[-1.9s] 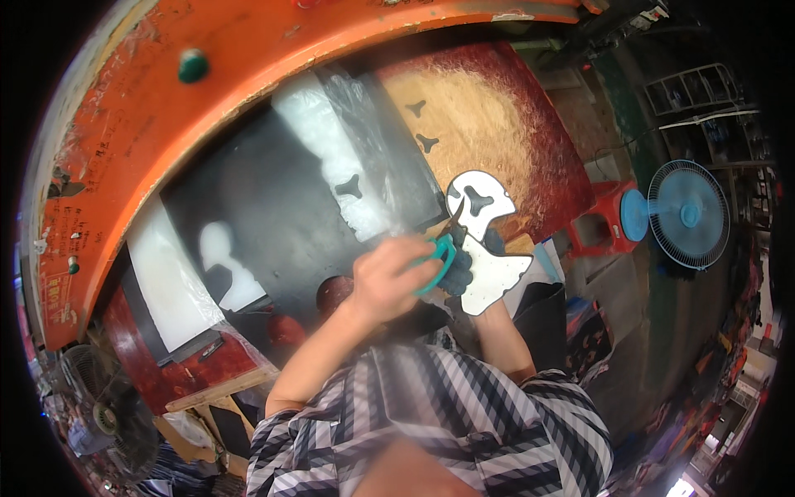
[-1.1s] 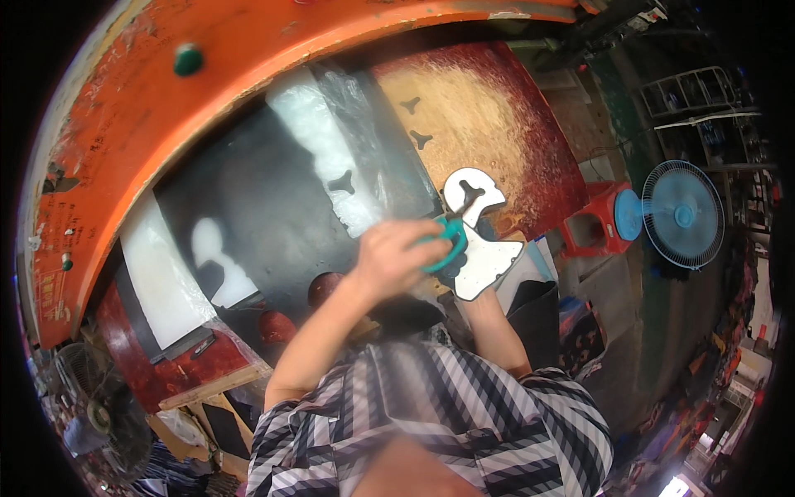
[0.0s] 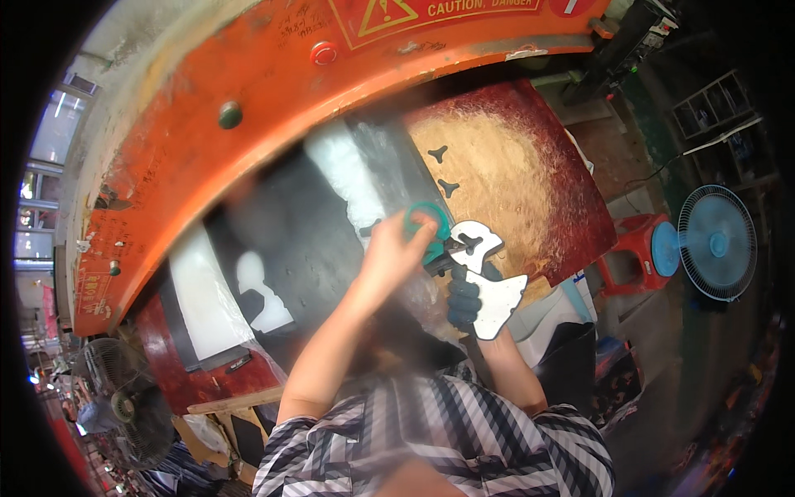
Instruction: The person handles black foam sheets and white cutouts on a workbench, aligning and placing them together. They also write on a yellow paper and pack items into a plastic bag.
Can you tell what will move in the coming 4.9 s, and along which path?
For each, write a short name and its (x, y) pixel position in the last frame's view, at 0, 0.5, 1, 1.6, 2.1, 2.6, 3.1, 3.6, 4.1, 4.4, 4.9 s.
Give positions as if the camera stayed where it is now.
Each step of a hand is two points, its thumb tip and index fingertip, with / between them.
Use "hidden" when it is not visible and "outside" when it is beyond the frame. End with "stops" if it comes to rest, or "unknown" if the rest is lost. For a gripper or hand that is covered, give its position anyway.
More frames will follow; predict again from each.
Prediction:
green-handled scissors: (431, 230) (464, 219) (394, 208) (109, 116) hidden hidden hidden hidden hidden hidden (130, 102)
white curved cutting die: (484, 278) (477, 282) (481, 276) (463, 285) (461, 290) (462, 294) (465, 292) (470, 284) (474, 277) (474, 274) (449, 234)
clear plastic film: (375, 193) (375, 193) (375, 193) (375, 193) (375, 193) (366, 229) (379, 236) (378, 237) (390, 241) (356, 244) (360, 234)
left hand: (438, 227)/(434, 232) (469, 227)/(460, 225) (396, 201)/(391, 206) (102, 110)/(98, 113) (322, 182)/(331, 172) (319, 125)/(303, 131) (310, 134)/(308, 134) (311, 135)/(308, 136) (351, 144)/(341, 135) (272, 166)/(271, 165) (288, 180)/(287, 177)
right hand: (487, 258)/(469, 268) (473, 255)/(459, 265) (482, 256)/(467, 264) (469, 264)/(455, 266) (460, 274)/(443, 276) (455, 273)/(447, 287) (451, 277)/(454, 299) (465, 267)/(459, 285) (461, 267)/(443, 284) (475, 260)/(457, 267) (462, 215)/(437, 222)

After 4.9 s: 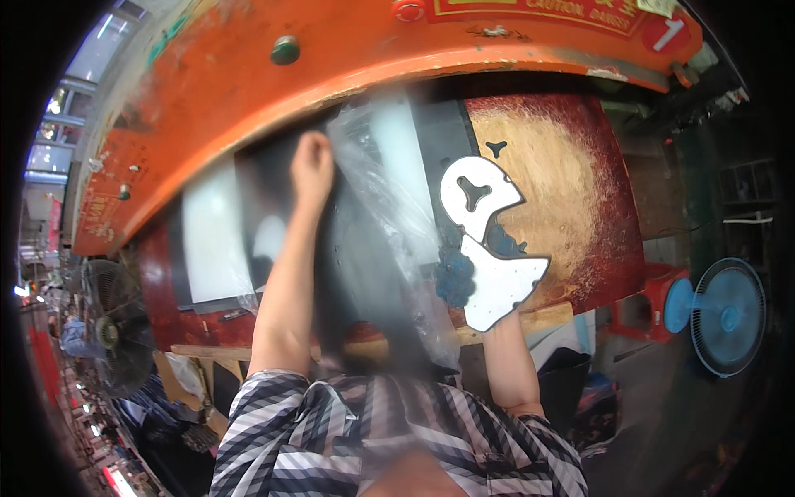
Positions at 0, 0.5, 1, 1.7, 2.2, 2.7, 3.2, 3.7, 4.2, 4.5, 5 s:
white curved cutting die: (486, 251) (407, 248) (431, 253) (450, 253) (535, 288) (519, 276) (239, 417) (239, 443) (210, 415) (212, 414) (201, 416)
clear plastic film: (391, 224) (381, 210) (392, 198) stops
small black Y-shaped cutout: (445, 163) (445, 163) (445, 163) (455, 149) (513, 149) hidden hidden hidden hidden hidden hidden
left hand: (326, 147)/(326, 144) (363, 140)/(375, 133) (417, 134)/(441, 132) (450, 147)/(453, 145) (507, 163)/(506, 157) (402, 181)/(410, 170) (253, 429)/(251, 424) (257, 469)/(257, 467) stops
right hand: (505, 234)/(477, 235) (459, 223)/(430, 223) (457, 227)/(430, 223) (457, 229)/(431, 222) (542, 276)/(514, 272) (544, 266)/(511, 259) (260, 374)/(257, 384) (246, 423)/(251, 428) (214, 405)/(219, 395) (223, 406)/(223, 396) (214, 413)/(213, 404)

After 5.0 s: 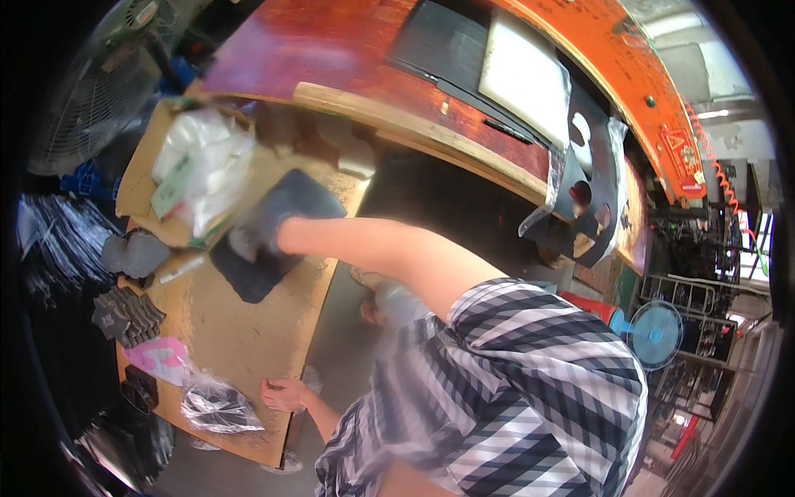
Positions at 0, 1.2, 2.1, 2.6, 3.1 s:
left hand: (269, 383)/(263, 382) (325, 307)/(321, 303) (435, 201)/(442, 193) (242, 286)/(233, 275) (248, 287)/(242, 278)
right hand: (271, 244)/(268, 228) (545, 162)/(558, 159) (569, 184)/(576, 169) (301, 252)/(302, 231) (273, 250)/(281, 241)

